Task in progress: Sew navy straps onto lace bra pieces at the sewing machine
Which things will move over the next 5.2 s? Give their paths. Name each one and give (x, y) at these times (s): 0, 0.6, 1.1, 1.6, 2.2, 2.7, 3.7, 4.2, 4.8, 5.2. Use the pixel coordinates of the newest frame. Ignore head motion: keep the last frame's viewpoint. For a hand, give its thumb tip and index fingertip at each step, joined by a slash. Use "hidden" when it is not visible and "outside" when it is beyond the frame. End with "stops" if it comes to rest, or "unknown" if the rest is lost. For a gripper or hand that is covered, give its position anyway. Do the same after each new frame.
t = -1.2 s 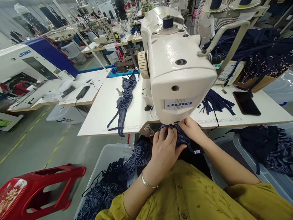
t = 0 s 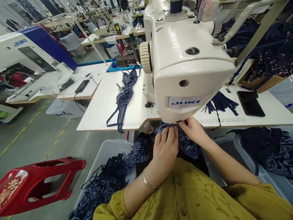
navy patterned lace bra piece: (184, 142) (179, 139) (185, 139) (202, 169) (177, 147) (181, 149) (175, 147) (175, 146) (178, 146) (179, 146)
navy strap: hidden hidden hidden hidden (219, 97) (197, 126) (197, 119) (198, 115) hidden hidden
left hand: (174, 140)/(176, 127) (170, 140)/(174, 127) (178, 142)/(177, 128) (195, 149)/(192, 152) (176, 134)/(175, 130) (179, 140)/(184, 134) (173, 141)/(180, 135) (175, 141)/(182, 135) (179, 137)/(178, 127) (179, 136)/(178, 127)
right hand: (179, 120)/(177, 114) (181, 120)/(181, 125) (189, 126)/(191, 133) (206, 145)/(198, 145) (222, 97)/(223, 101) (197, 119)/(187, 121) (179, 126)/(176, 121) (180, 121)/(177, 118) (174, 115)/(171, 110) (174, 115)/(172, 111)

